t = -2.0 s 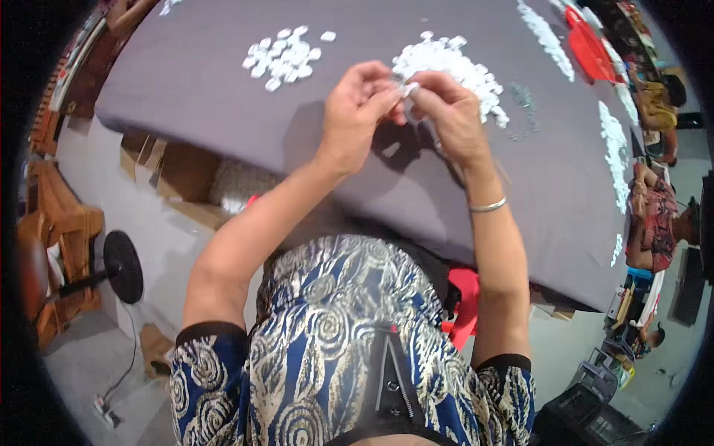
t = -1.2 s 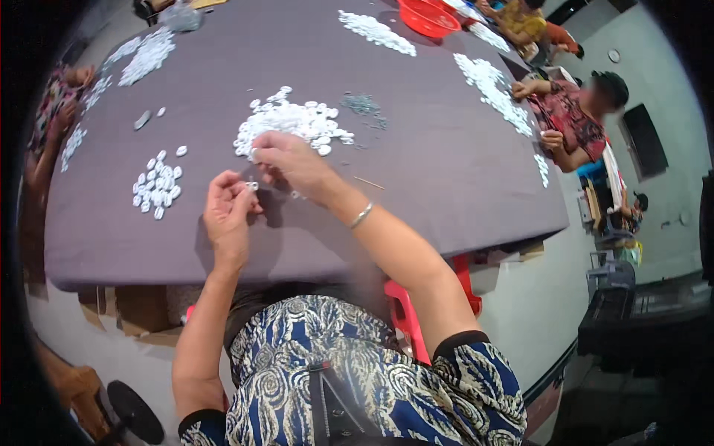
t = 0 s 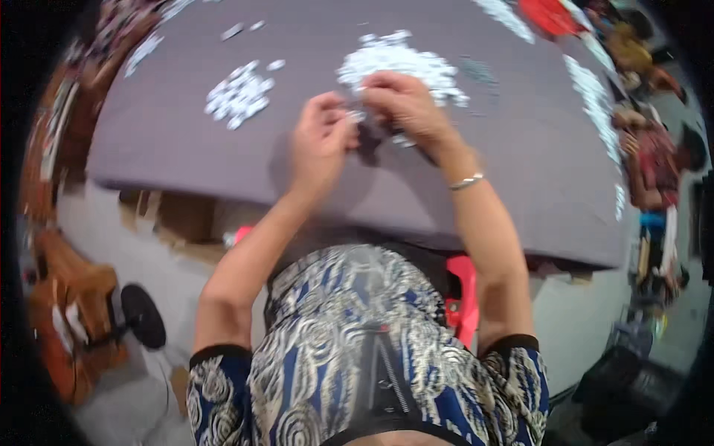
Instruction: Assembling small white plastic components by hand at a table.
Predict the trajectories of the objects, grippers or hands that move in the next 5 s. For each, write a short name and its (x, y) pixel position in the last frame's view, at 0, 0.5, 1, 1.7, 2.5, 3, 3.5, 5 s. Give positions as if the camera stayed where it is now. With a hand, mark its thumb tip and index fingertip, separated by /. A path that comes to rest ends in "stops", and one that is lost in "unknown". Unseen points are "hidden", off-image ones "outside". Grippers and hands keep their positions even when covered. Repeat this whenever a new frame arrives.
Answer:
white oval plastic cap: (359, 89) (349, 96) (348, 98) (343, 106) (342, 105) (339, 103) (338, 101) (349, 111)
white two-hole plastic plate: (356, 116) (353, 116) (349, 115) (345, 117) (345, 116) (341, 113) (339, 111) hidden
right hand: (362, 94)/(360, 95) (355, 95)/(349, 96) (355, 98)/(351, 97) (351, 105)/(349, 104) (349, 97)/(345, 101) (345, 101)/(344, 101) (344, 98)/(341, 99) (339, 128)/(354, 112)

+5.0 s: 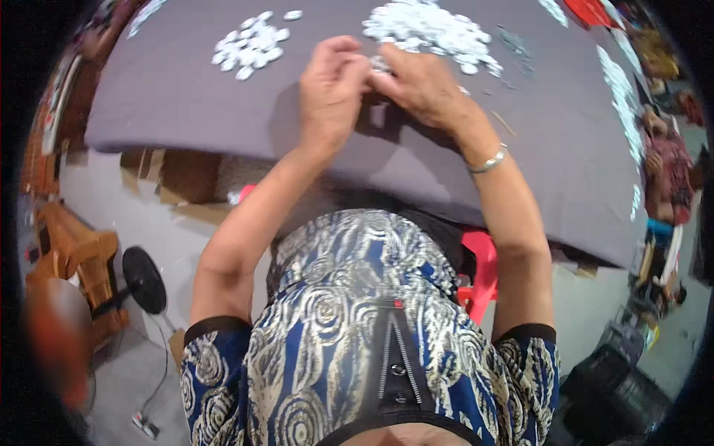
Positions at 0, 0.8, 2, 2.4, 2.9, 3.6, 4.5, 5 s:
white oval plastic cap: (377, 64) hidden (371, 63) (367, 62) (369, 68) (309, 40) (287, 28) (287, 28)
white two-hole plastic plate: hidden hidden hidden hidden hidden (436, 86) (436, 84) (391, 75)
left hand: (361, 59)/(356, 47) (304, 59)/(325, 61) (346, 51)/(362, 58) (351, 53)/(357, 56) (354, 62)/(354, 53) (300, 32)/(297, 26) (389, 79)/(385, 62) (387, 78)/(382, 51)
right hand: (364, 81)/(381, 66) (310, 100)/(312, 92) (360, 76)/(373, 68) (357, 73)/(375, 67) (358, 81)/(365, 67) (414, 43)/(419, 42) (444, 83)/(450, 78) (405, 72)/(403, 71)

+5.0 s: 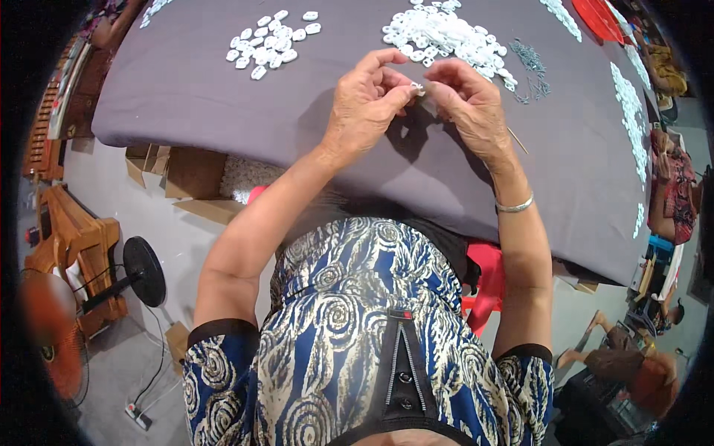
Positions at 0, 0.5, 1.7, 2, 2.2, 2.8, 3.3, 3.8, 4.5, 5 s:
white two-hole plastic plate: (418, 88) (422, 89) (411, 88) (398, 75) stops
small tangle of metal wire clips: hidden hidden (495, 97) (463, 88) (435, 90) (423, 89) (422, 88) (412, 90) (420, 90) (417, 93)
left hand: (413, 90)/(410, 61) (412, 91)/(408, 61) (401, 87)/(397, 67) (390, 81)/(387, 61) (425, 96)/(423, 70) (419, 89)/(418, 69) (413, 84)/(405, 58) (407, 82)/(402, 64) (414, 91)/(414, 69) (415, 91)/(417, 72)
right hand: (431, 86)/(429, 84) (425, 94)/(424, 96) (498, 96)/(500, 96) (467, 91)/(466, 94) (445, 88)/(442, 88) (430, 90)/(430, 78) (437, 79)/(428, 92) (425, 94)/(425, 90) (433, 92)/(431, 85) (433, 96)/(429, 87)

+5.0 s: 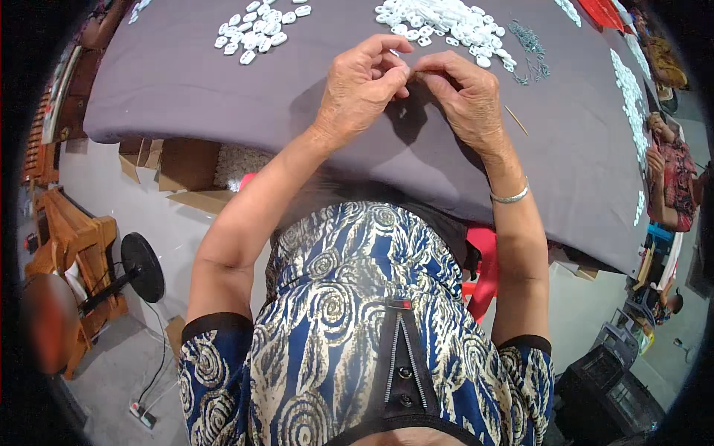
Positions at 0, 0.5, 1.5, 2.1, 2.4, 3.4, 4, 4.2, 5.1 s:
white two-hole plastic plate: (394, 54) (394, 54) (394, 54) (398, 49) (400, 46) (381, 36) (370, 42) (370, 42) (393, 52)
small tangle of metal wire clips: (412, 72) (417, 72) (413, 88) stops
left hand: (409, 69)/(412, 51) (411, 73)/(414, 49) (366, 43)/(368, 31) (368, 42)/(369, 28) (387, 55)/(391, 30) (339, 48)/(339, 21) (347, 48)/(347, 30) (349, 48)/(351, 27) (383, 55)/(382, 40)
right hand: (428, 75)/(424, 66) (423, 69)/(426, 73) (437, 60)/(436, 56) (399, 55)/(401, 49) (406, 52)/(406, 45) (385, 43)/(386, 39) (384, 46)/(385, 44) (385, 47)/(385, 44) (398, 53)/(400, 55)

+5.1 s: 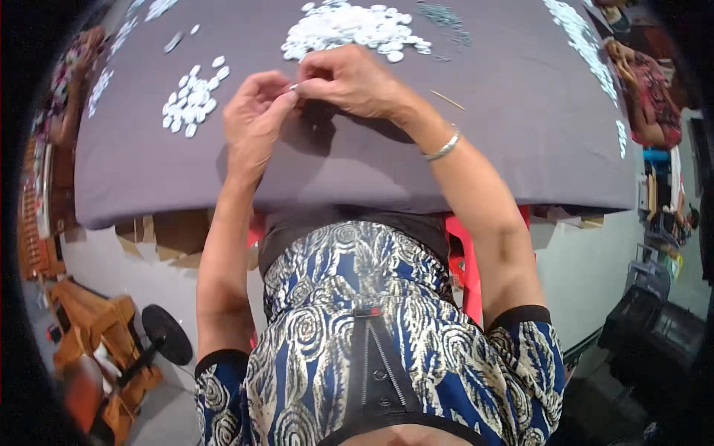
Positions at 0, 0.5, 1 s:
right hand: (303, 85)/(308, 85) (361, 45)/(365, 47) (347, 79)/(351, 72)

